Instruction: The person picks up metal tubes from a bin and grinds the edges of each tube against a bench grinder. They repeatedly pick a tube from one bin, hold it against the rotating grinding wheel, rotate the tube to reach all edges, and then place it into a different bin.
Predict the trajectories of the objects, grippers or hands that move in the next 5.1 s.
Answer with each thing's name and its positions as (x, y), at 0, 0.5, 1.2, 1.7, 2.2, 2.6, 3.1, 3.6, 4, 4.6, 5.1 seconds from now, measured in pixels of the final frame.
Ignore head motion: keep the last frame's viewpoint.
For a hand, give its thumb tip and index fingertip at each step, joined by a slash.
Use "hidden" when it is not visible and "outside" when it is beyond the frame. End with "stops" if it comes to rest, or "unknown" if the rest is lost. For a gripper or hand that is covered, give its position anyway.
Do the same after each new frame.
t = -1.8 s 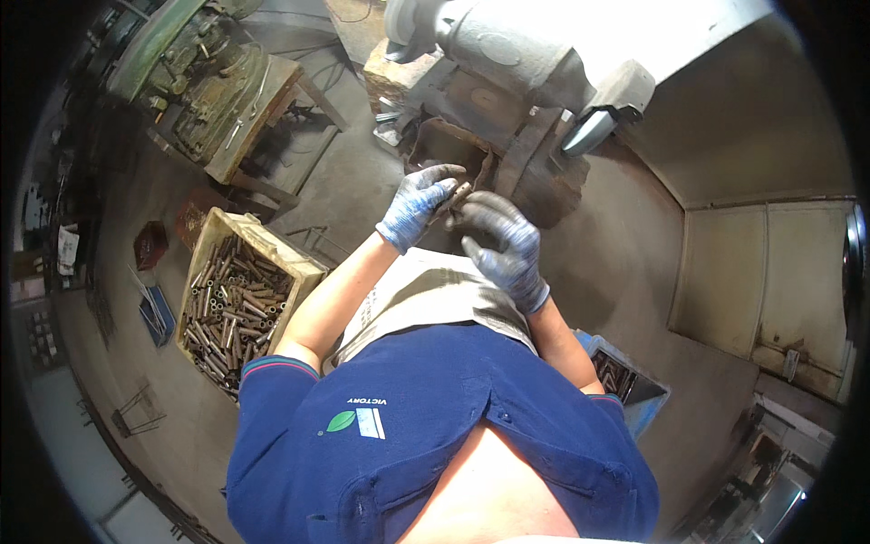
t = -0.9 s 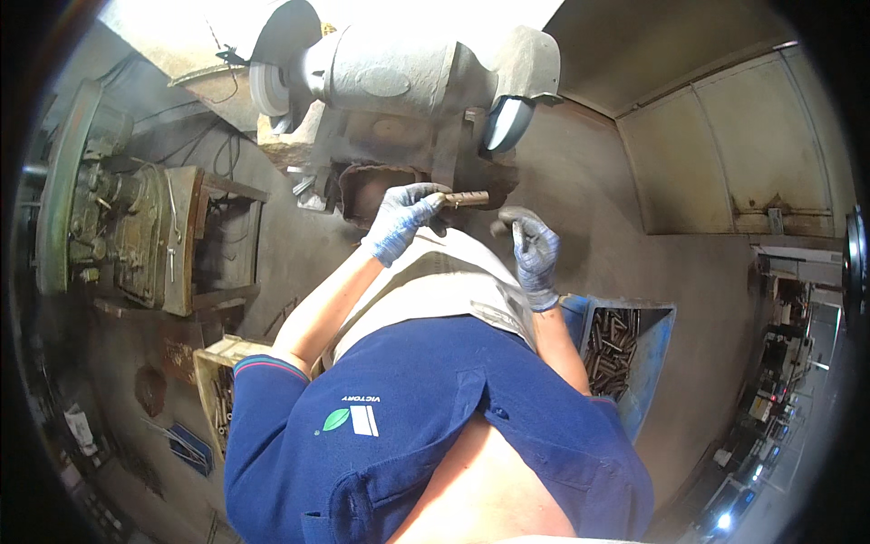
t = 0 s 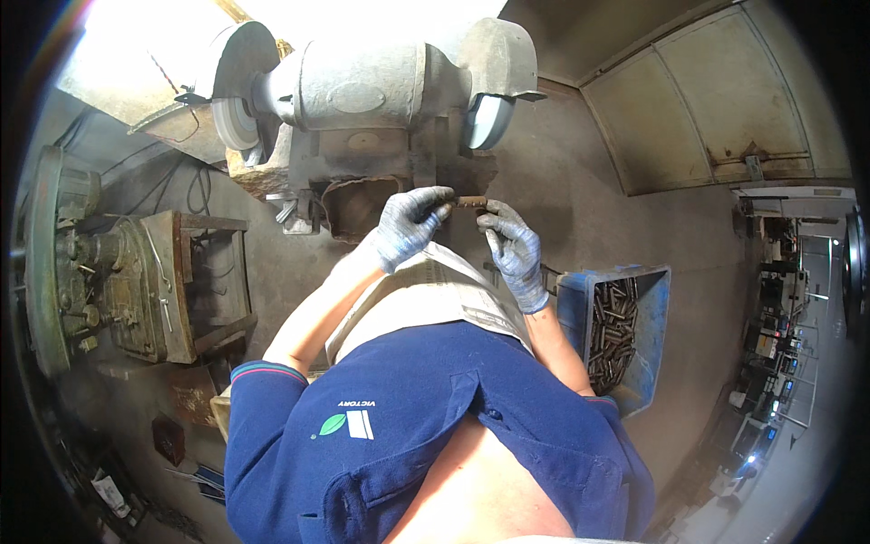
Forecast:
perforated metal tube: (465, 203) (469, 193) (482, 177) (478, 161) (484, 158) (456, 157) (475, 158) (454, 156) (477, 166) (478, 162) (465, 156)
left hand: (448, 210)/(451, 193) (451, 197)/(455, 186) (456, 178)/(457, 174) (458, 160)/(460, 159) (464, 158)/(467, 156) (439, 155)/(443, 155) (455, 154)/(456, 155) (429, 155)/(432, 154) (445, 176)/(446, 166) (453, 159)/(455, 161) (445, 152)/(448, 154)
right hand: (483, 235)/(484, 219) (486, 233)/(493, 210) (509, 193)/(501, 185) (503, 179)/(497, 172) (507, 171)/(500, 168) (487, 169)/(478, 165) (503, 167)/(492, 170) (486, 172)/(474, 169) (509, 203)/(504, 177) (501, 183)/(497, 172) (491, 172)/(486, 167)

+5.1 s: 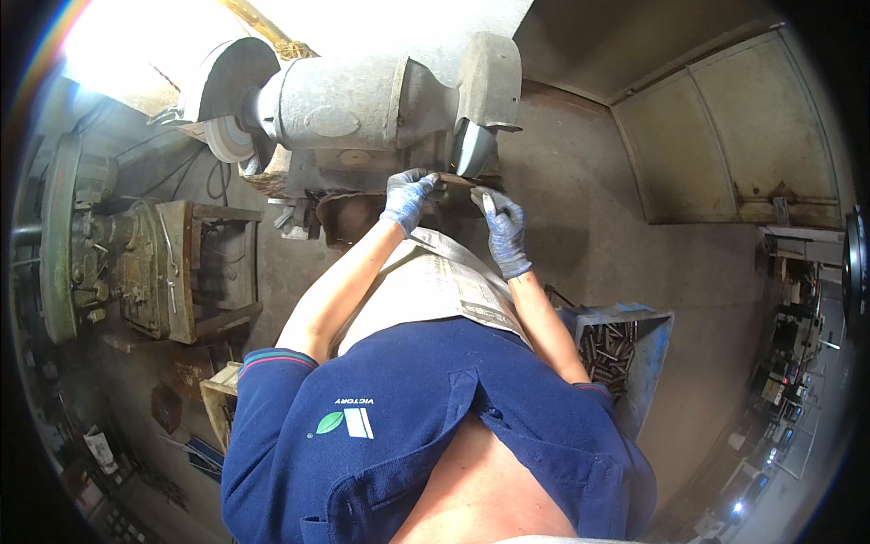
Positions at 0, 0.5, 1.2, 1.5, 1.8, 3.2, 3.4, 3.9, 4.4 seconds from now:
perforated metal tube: (457, 180) (438, 180) (461, 201) (461, 197) (461, 190) (470, 182) (454, 178) (454, 195) (479, 251)
left hand: (437, 174)/(440, 176) (412, 177)/(416, 177) (428, 185)/(429, 191) (434, 191)/(435, 189) (433, 189)/(434, 186) (448, 172)/(447, 176) (433, 174)/(435, 174) (423, 195)/(426, 189) (445, 240)/(452, 231)
right hand: (482, 198)/(477, 193) (465, 207)/(459, 193) (470, 245)/(477, 215) (480, 234)/(481, 212) (482, 224)/(480, 204) (489, 196)/(482, 196) (478, 193)/(471, 190) (469, 229)/(470, 211) (467, 312)/(492, 276)

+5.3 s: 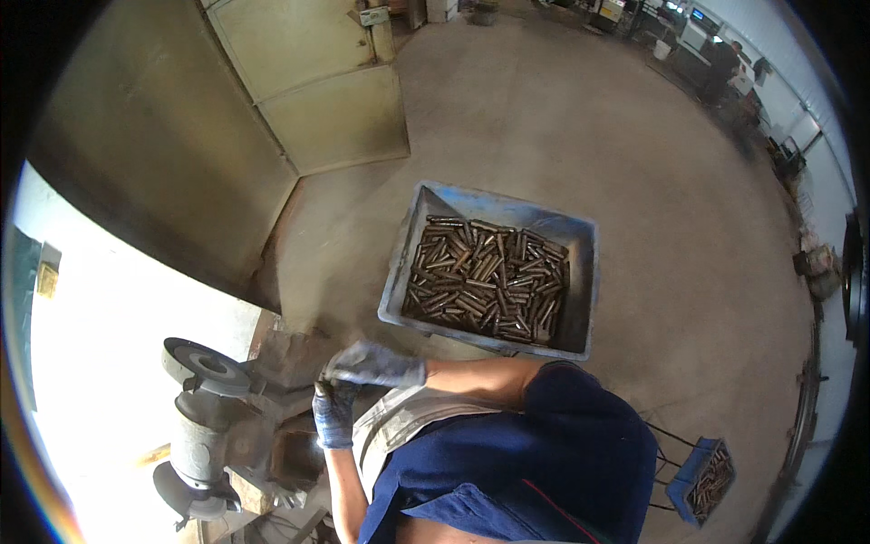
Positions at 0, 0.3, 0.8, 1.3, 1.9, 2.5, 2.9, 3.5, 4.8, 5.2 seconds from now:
perforated metal tube: hidden hidden hidden hidden hidden outside (321, 523) (311, 462) (264, 393) (262, 383)
left hand: (317, 385)/(331, 366) (298, 424)/(317, 395) (312, 510)/(309, 485) outside outside outside (306, 524)/(299, 504) (294, 452)/(299, 435) (262, 408)/(261, 403) (260, 397)/(261, 393)
right hand: (337, 378)/(331, 380) (325, 391)/(318, 363) (320, 465)/(305, 461) (324, 478)/(331, 475) (338, 472)/(346, 466) (329, 495)/(330, 493) (326, 506)/(308, 512) (327, 452)/(308, 449) (284, 390)/(274, 384) (281, 382)/(270, 378)

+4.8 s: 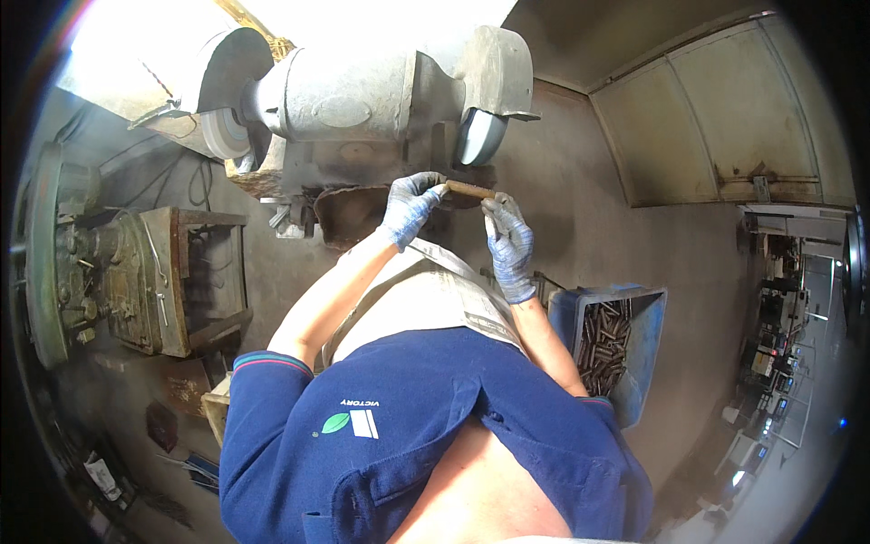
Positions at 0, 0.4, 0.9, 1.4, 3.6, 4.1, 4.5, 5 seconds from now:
perforated metal tube: (469, 189) (473, 179) (481, 178) (447, 169) (464, 175) (459, 171) (440, 168) (459, 182)
left hand: (446, 189)/(448, 184) (450, 177)/(452, 174) (461, 172)/(463, 171) (424, 167)/(428, 167) (441, 172)/(445, 172) (436, 167)/(439, 170) (416, 166)/(420, 167) (425, 176)/(429, 175)
right hand: (486, 219)/(489, 203) (488, 208)/(490, 192) (499, 199)/(498, 186) (470, 190)/(464, 179) (485, 204)/(486, 188) (484, 190)/(477, 182) (469, 186)/(464, 178) (478, 230)/(484, 197)

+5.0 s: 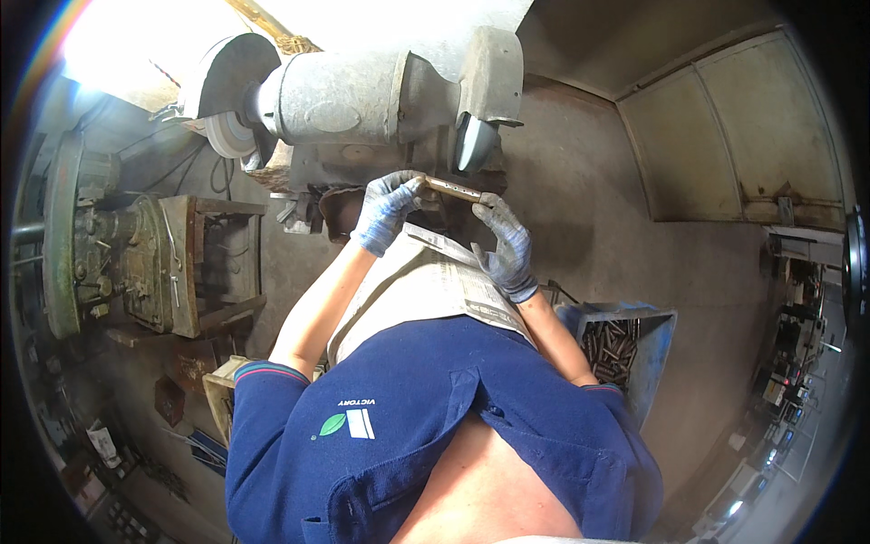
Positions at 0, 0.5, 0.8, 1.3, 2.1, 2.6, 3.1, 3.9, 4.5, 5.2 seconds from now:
perforated metal tube: (453, 189) (459, 191) (464, 186) (471, 178) (471, 178) (451, 173) (462, 194) (589, 324) hidden hidden
left hand: (419, 181)/(425, 180) (432, 173)/(430, 181) (436, 180)/(438, 179) (448, 174)/(452, 174) (451, 169)/(452, 174) (431, 166)/(433, 170) (433, 195)/(436, 187) (436, 284)/(435, 286) (425, 337)/(429, 329) (251, 402)/(248, 397)
right hand: (470, 239)/(477, 206) (470, 242)/(481, 208) (481, 225)/(482, 203) (490, 203)/(489, 192) (492, 197)/(487, 189) (477, 191)/(470, 184) (480, 230)/(482, 207) (569, 352)/(590, 340) (472, 347)/(472, 332) (383, 352)/(373, 347)

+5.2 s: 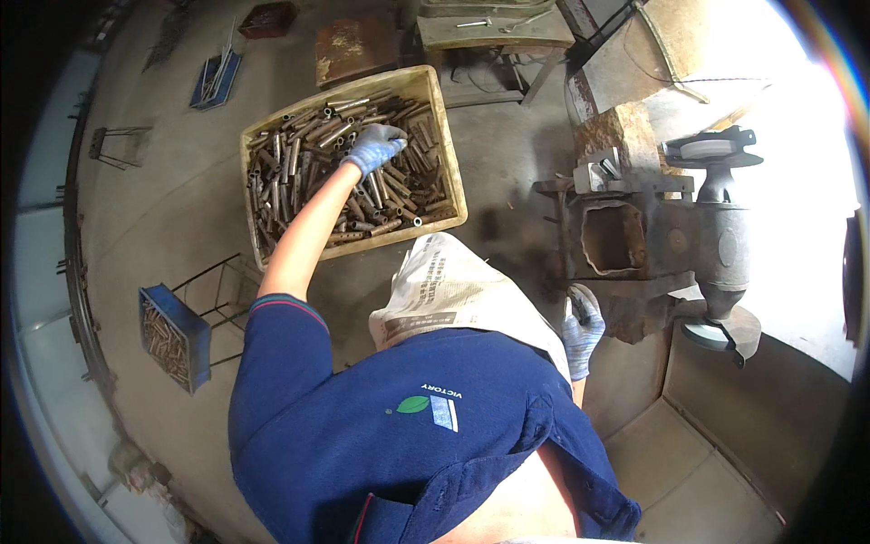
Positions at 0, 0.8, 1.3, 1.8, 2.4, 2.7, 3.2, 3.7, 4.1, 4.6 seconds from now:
perforated metal tube: hidden hidden (460, 139) (610, 304) (653, 362) (660, 367) (674, 342) stops
left hand: (402, 143)/(402, 137) (422, 142)/(415, 135) (466, 121)/(474, 115) (632, 308)/(637, 295) (647, 341)/(648, 337) (655, 347)/(655, 343) (672, 323)/(672, 323) stops
right hand: (566, 301)/(572, 291) (575, 337)/(581, 330) (587, 305)/(594, 294) (616, 331)/(620, 319) (641, 384)/(649, 379) (651, 390)/(656, 384) (664, 362)/(668, 358) stops

